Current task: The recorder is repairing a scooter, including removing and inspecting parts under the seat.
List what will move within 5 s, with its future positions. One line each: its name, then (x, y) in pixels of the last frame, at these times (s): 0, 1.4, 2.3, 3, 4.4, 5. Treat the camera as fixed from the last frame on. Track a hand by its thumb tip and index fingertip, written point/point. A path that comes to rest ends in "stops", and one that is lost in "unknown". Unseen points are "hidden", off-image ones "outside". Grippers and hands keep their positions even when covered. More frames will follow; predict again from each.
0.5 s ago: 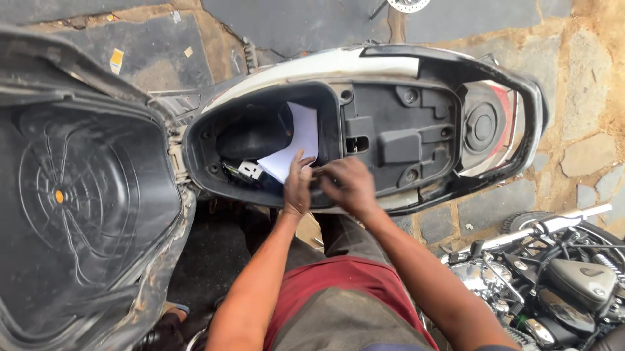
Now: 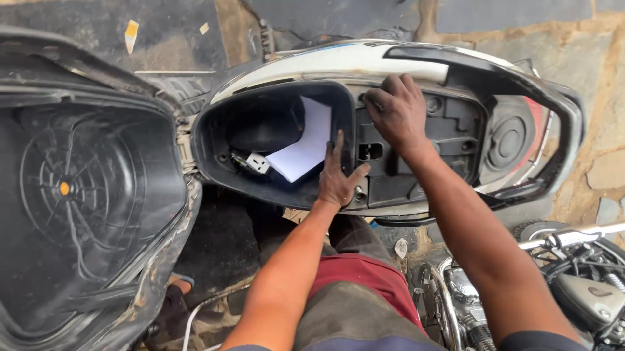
small metal bolt: hidden hidden (330, 112) (338, 95) (369, 201) (369, 201)
left hand: (369, 167)/(338, 131) (374, 163)/(344, 124) (378, 161)/(347, 122) (374, 154)/(343, 115) (270, 277)/(257, 256) (228, 281)/(218, 262)
right hand: (367, 100)/(369, 96) (364, 88)/(375, 93) (377, 89)/(385, 90) (381, 75)/(400, 61) (430, 13)/outside outside

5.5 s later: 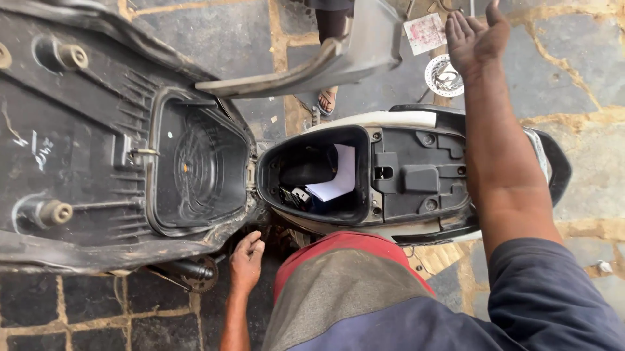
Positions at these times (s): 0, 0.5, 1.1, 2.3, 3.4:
T-handle socket wrench with orange grip: hidden hidden (422, 99) (401, 94) (377, 142)
left hand: (263, 242)/(259, 232) (267, 230)/(267, 221) (287, 223)/(289, 213) (271, 232)/(270, 223) (245, 288)/(245, 293)

